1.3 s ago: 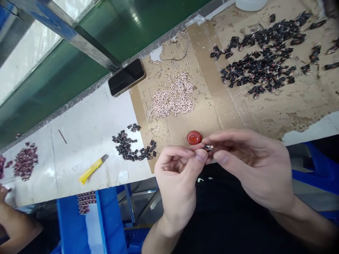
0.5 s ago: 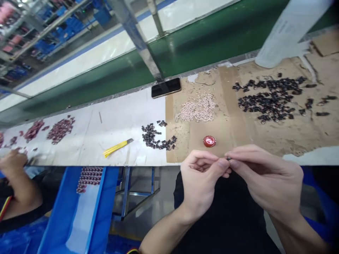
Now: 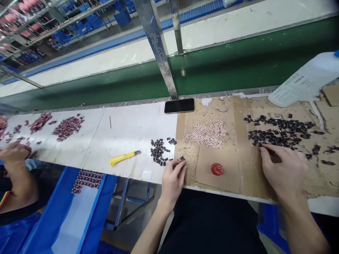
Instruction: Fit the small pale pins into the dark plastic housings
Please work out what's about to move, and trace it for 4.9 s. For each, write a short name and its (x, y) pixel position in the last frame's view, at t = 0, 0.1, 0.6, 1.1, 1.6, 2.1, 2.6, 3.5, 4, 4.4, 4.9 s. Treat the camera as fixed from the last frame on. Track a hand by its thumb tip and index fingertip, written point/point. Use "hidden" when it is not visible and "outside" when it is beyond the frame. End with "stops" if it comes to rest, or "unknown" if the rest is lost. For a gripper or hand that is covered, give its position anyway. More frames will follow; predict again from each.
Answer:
dark plastic housing: hidden hidden hidden hidden (210, 168) (213, 167) (206, 167) (195, 168) (217, 174) (225, 179) (227, 182)
small pale pin: hidden hidden hidden hidden (219, 166) (217, 168) (215, 169) (221, 174) (232, 177) (236, 180) (232, 183)
left hand: (183, 166)/(185, 162) (182, 165)/(186, 163) (181, 170)/(186, 167) (181, 170)/(186, 165) (207, 173)/(208, 170) (212, 173)/(216, 171) (213, 172)/(215, 170) (195, 172)/(196, 165) (217, 175)/(217, 172) (224, 178)/(226, 177) (225, 180)/(228, 180)
right hand: (261, 149)/(261, 147) (258, 146)/(259, 143) (205, 141)/(202, 141) (209, 140)/(205, 140) (215, 166)/(215, 166) (216, 170)/(213, 168) (215, 170)/(214, 169) (225, 177)/(221, 173) (232, 177)/(230, 177) (235, 180)/(234, 180) (234, 185)/(231, 183)

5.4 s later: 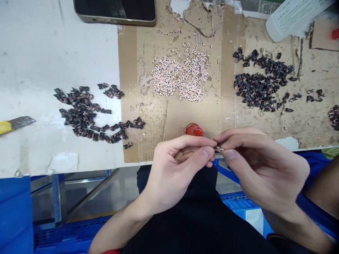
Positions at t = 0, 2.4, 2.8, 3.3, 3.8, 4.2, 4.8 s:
dark plastic housing: (217, 150) (127, 134) hidden hidden hidden hidden hidden
dark plastic housing: hidden hidden hidden (170, 130) (173, 133) (176, 135) (179, 137)
small pale pin: hidden hidden hidden (219, 106) (212, 127) (210, 144) (202, 137)
left hand: (214, 148)/(221, 148) (130, 145)/(133, 138) (124, 142)/(125, 129) (166, 136)/(171, 129) (204, 135)/(213, 133) (205, 147)/(210, 150) (176, 143)/(181, 133)
right hand: (221, 152)/(222, 150) (242, 82)/(248, 81) (185, 86)/(179, 89) (218, 104)/(222, 98) (210, 135)/(218, 126) (208, 147)/(210, 147) (207, 139)/(203, 136)

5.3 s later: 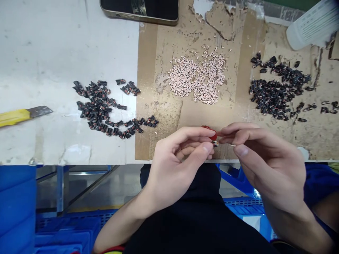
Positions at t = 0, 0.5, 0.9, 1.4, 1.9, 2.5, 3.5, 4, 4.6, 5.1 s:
dark plastic housing: (215, 143) (222, 150) (221, 152) (220, 155) hidden hidden hidden hidden hidden hidden
small pale pin: (233, 145) (229, 151) (225, 153) (223, 156) hidden hidden hidden hidden hidden hidden
small pale pin: hidden hidden hidden hidden hidden hidden (236, 114) (236, 137) (222, 139) (216, 140)
left hand: (211, 144)/(216, 137) (223, 147)/(223, 142) (221, 149)/(222, 144) (234, 164)/(216, 156) (184, 132)/(181, 118) (147, 131)/(157, 125) (155, 146)/(163, 138) (227, 144)/(240, 142) (221, 146)/(234, 146) (184, 137)/(189, 126)
right hand: (231, 147)/(231, 148) (228, 155)/(230, 154) (223, 156)/(225, 154) (221, 156)/(226, 160) unknown

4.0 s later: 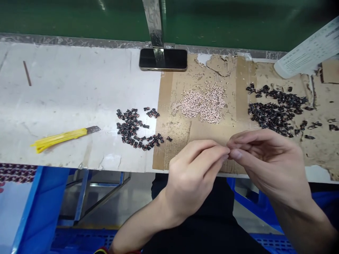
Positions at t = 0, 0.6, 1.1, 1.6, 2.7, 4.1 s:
dark plastic housing: hidden hidden (193, 145) (214, 154) (221, 160) hidden
small pale pin: (230, 150) (223, 152) (220, 154) (232, 156) (225, 161) hidden
small pile of assembled dark housings: (133, 129) (133, 129) (133, 129) (133, 129) (133, 129) (146, 127)
left hand: (224, 154)/(232, 153) (221, 157)/(230, 157) (193, 150)/(196, 141) (212, 154)/(214, 150) (222, 160)/(220, 155) (147, 114)/(148, 104)
right hand: (226, 155)/(237, 143) (226, 156)/(227, 157) (224, 156)/(222, 153) (230, 156)/(230, 157) (224, 165)/(225, 165) unknown

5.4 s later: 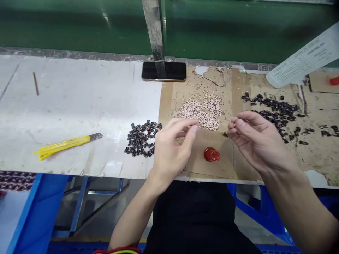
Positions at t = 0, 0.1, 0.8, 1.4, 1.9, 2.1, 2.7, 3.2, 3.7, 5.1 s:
dark plastic housing: (225, 134) (225, 134) (225, 134) (225, 134) hidden hidden hidden (229, 159) (233, 161) (165, 147)
small pale pin: (235, 123) (240, 122) (242, 144) (241, 155) (252, 157) (229, 164) (220, 161) (244, 161) (238, 162) hidden
left hand: (197, 129)/(204, 124) (204, 130)/(211, 125) (237, 155)/(240, 156) (238, 155)/(240, 160) (228, 127)/(233, 137) (225, 127)/(231, 137) (242, 102)/(255, 110) (227, 159)/(219, 155) (232, 161)/(223, 157) (172, 149)/(173, 140)
right hand: (232, 122)/(238, 118) (236, 121)/(243, 116) (239, 145)/(239, 143) (239, 155)/(239, 154) (254, 157)/(253, 158) (232, 165)/(231, 165) (223, 161)/(221, 160) (242, 161)/(243, 160) (237, 161)/(237, 161) (256, 136)/(260, 122)

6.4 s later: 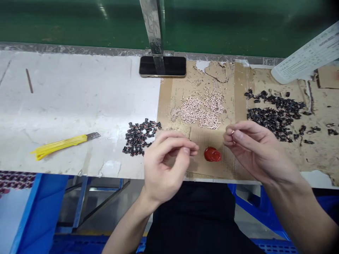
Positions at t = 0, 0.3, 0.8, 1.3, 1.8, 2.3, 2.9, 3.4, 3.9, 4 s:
dark plastic housing: hidden hidden hidden (193, 153) (203, 157) (222, 164) (221, 164) (231, 167) (155, 150) hidden
small pale pin: (233, 132) (230, 150) (227, 156) (218, 160) (225, 161) (227, 164) (224, 165) (232, 167) hidden hidden
left hand: (188, 146)/(198, 148) (223, 155)/(230, 155) (219, 158)/(227, 157) (190, 157)/(197, 149) (198, 160)/(205, 155) (219, 165)/(222, 162) (223, 165)/(218, 163) (238, 173)/(220, 155) (163, 150)/(165, 146) (165, 150)/(168, 147)
right hand: (231, 134)/(233, 128) (229, 150)/(233, 146) (223, 158)/(225, 154) (223, 162)/(221, 160) (225, 163)/(225, 161) (226, 165)/(226, 164) (221, 170)/(225, 162) (228, 167)/(231, 165) (257, 121)/(256, 117) (241, 121)/(238, 116)

